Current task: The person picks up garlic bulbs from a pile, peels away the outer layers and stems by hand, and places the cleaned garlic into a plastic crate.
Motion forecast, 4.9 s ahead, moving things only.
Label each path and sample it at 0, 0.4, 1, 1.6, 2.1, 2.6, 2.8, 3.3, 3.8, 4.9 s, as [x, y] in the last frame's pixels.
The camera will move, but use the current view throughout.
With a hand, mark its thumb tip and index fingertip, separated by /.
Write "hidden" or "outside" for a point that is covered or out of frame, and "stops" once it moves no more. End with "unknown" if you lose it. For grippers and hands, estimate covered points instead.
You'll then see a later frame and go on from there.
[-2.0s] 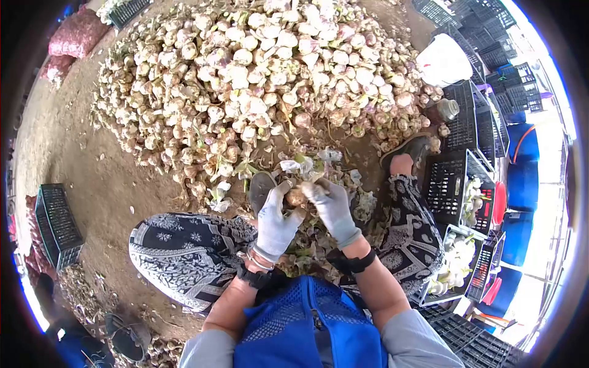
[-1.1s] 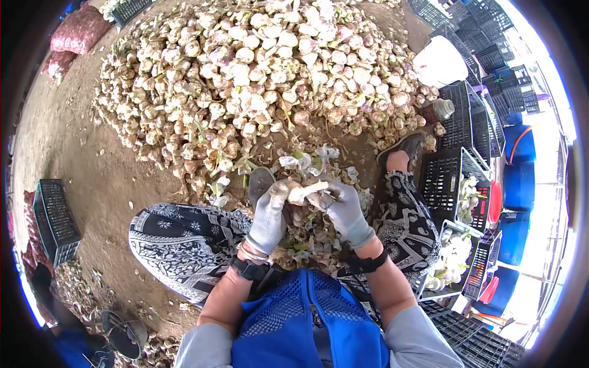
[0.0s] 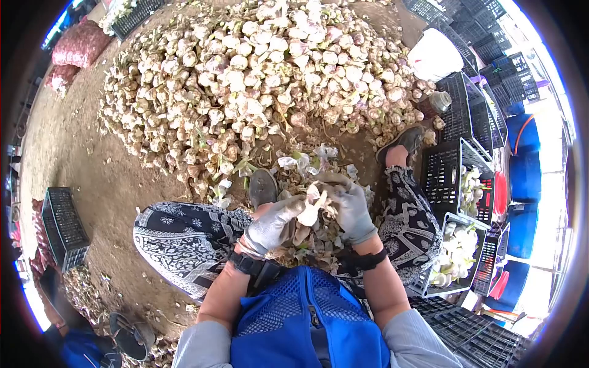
garlic bulb with long pale stem: [309, 213] [319, 201] [347, 201] [357, 208] [360, 211] [359, 216] [361, 216] [324, 208] [301, 203] [322, 200]
left hand: [302, 203]/[318, 209] [303, 197]/[305, 200] [340, 219]/[339, 217] [336, 216]/[345, 199] [346, 236]/[346, 233] [343, 226]/[351, 219] [338, 218]/[336, 212] [318, 208]/[325, 200] [299, 208]/[298, 194] [319, 215]/[318, 193]
right hand: [327, 190]/[322, 182] [332, 195]/[327, 188] [359, 194]/[351, 189] [369, 205]/[365, 200] [374, 203]/[365, 195] [366, 206]/[358, 199] [374, 207]/[363, 199] [372, 192]/[367, 184] [322, 203]/[313, 203] [342, 209]/[336, 208]

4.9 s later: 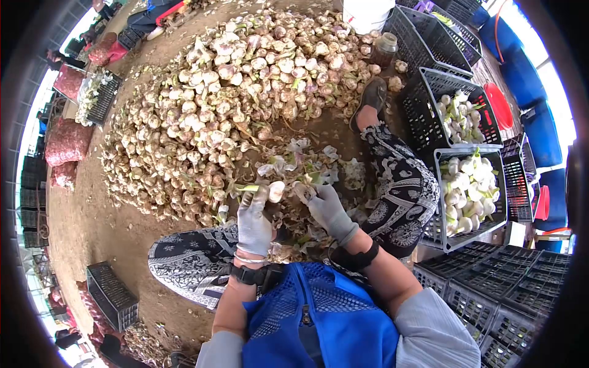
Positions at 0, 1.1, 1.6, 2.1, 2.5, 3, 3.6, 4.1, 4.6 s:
garlic bulb with long pale stem: [275, 191] [273, 194] [275, 192] [271, 194] [275, 206] [277, 229] [350, 265] hidden hidden
left hand: [278, 206]/[270, 187] [259, 194]/[271, 195] [267, 192]/[271, 190] [273, 204]/[266, 195] [262, 211]/[262, 205] [262, 237]/[267, 230] [316, 273]/[321, 257] [298, 187]/[306, 182] [277, 162]/[281, 161]
right hand: [300, 192]/[297, 194] [304, 199]/[298, 185] [294, 216]/[293, 213] [299, 196]/[299, 191] [302, 205]/[301, 198] [303, 230]/[300, 216] [362, 282]/[360, 259] [491, 70]/[475, 52] [319, 66]/[322, 60]

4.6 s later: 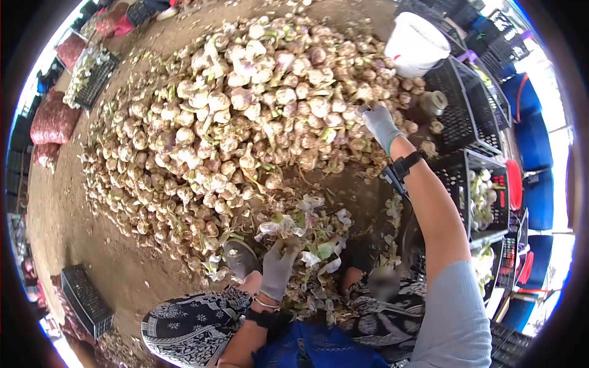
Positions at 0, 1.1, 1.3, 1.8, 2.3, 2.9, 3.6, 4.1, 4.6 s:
garlic bulb with short green stem: hidden [352, 191] [359, 195] [358, 208] [366, 203] [379, 203] [379, 208] [375, 207] [379, 204]
left hand: [293, 245]/[297, 241] [363, 201]/[350, 180] [370, 202]/[356, 180] [350, 190]/[361, 208] [362, 194]/[368, 207] [364, 203]/[367, 197] [377, 206]/[379, 198] [367, 203]/[361, 205] [376, 212]/[370, 205]
right hand: [359, 117]/[363, 108] [367, 192]/[359, 191] [368, 193]/[360, 187] [369, 212]/[366, 200] [375, 210]/[371, 197] [386, 206]/[384, 201] [386, 212]/[384, 204] [380, 215]/[384, 205] [389, 205]/[386, 202]

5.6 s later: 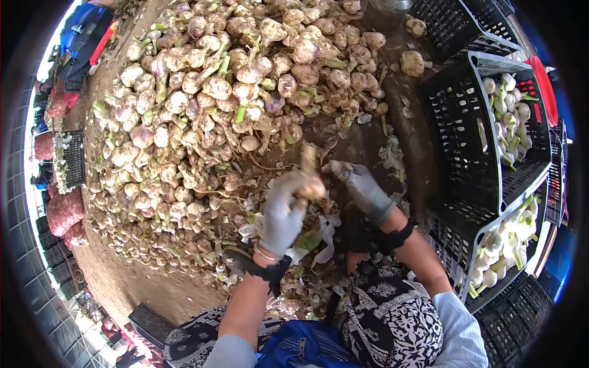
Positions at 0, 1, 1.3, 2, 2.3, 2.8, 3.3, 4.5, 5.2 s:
large garlic bulb with green stem: [311, 185] [314, 205] [342, 235] [359, 183] [435, 166] hidden hidden hidden hidden
garlic bulb with ragged skin: hidden hidden hidden hidden hidden hidden [318, 174] [328, 202] [346, 189]
left hand: [302, 195]/[302, 179] [295, 186]/[318, 181] [325, 206]/[351, 217] [273, 223]/[278, 216] [287, 232]/[286, 223] [307, 205]/[298, 192] [318, 182]/[314, 164] [309, 187]/[335, 186] [327, 205]/[321, 195]
right hand: [332, 165]/[326, 173] [343, 199]/[333, 186] [338, 201]/[340, 169] [382, 168]/[368, 171] [431, 169]/[421, 148] [345, 138]/[337, 126] [348, 165]/[346, 151] [350, 190]/[355, 159] [365, 176]/[359, 174]

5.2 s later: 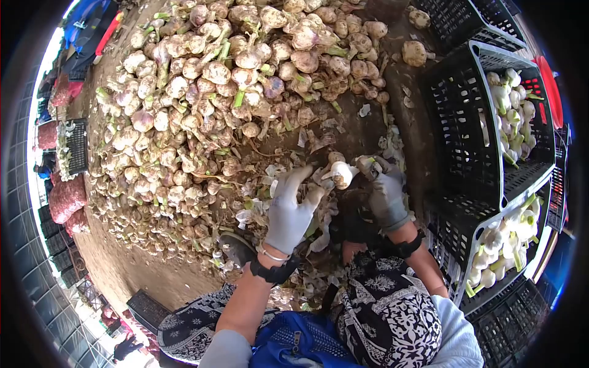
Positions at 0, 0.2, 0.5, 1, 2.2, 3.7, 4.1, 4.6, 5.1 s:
small garlic bulb: [336, 158] [336, 158] [336, 158] hidden [316, 184] [418, 162] [347, 182] hidden hidden
left hand: [321, 190]/[316, 180] [328, 192]/[324, 185] [328, 200]/[324, 196] [310, 224]/[311, 211] [305, 174]/[323, 170] [317, 191]/[311, 187] [345, 199]/[331, 195] [306, 186]/[303, 177] [288, 171]/[289, 167]
right hand: [362, 162]/[355, 161] [369, 157]/[358, 158] [372, 157]/[364, 164] [335, 171]/[328, 158] [336, 183]/[331, 175] [430, 150]/[421, 143] [366, 161]/[358, 164] [444, 114]/[424, 92] [298, 163]/[290, 137]

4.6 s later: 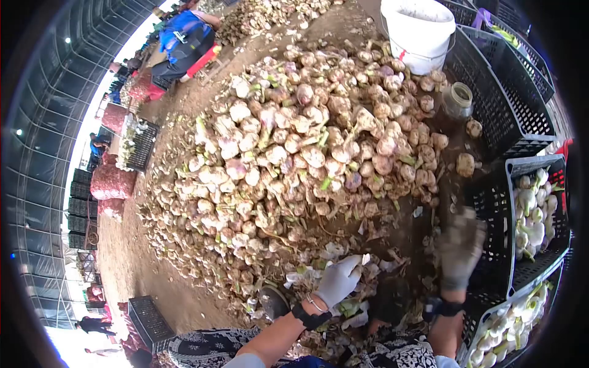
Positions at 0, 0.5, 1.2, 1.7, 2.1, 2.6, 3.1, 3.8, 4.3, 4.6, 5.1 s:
small garlic bulb with green stem: hidden [354, 238] [372, 257] [373, 259] [366, 274] [373, 273] [399, 255] [506, 267] hidden hidden hidden
left hand: [362, 267]/[361, 259] [350, 251]/[350, 248] [372, 269]/[369, 249] [373, 264]/[373, 247] [365, 261]/[375, 265] [370, 262]/[375, 261] [354, 271]/[357, 261] [372, 283]/[368, 277] [377, 256]/[374, 243] [361, 255]/[364, 247] [376, 264]/[367, 245]
right hand: [475, 225]/[464, 208] [360, 247]/[360, 226] [385, 258]/[380, 259] [385, 259]/[381, 263] [385, 271]/[378, 265] [386, 268]/[383, 262] [407, 254]/[404, 252] [480, 254]/[471, 248] [404, 183]/[405, 168] [371, 271]/[370, 245] [384, 251]/[381, 253]

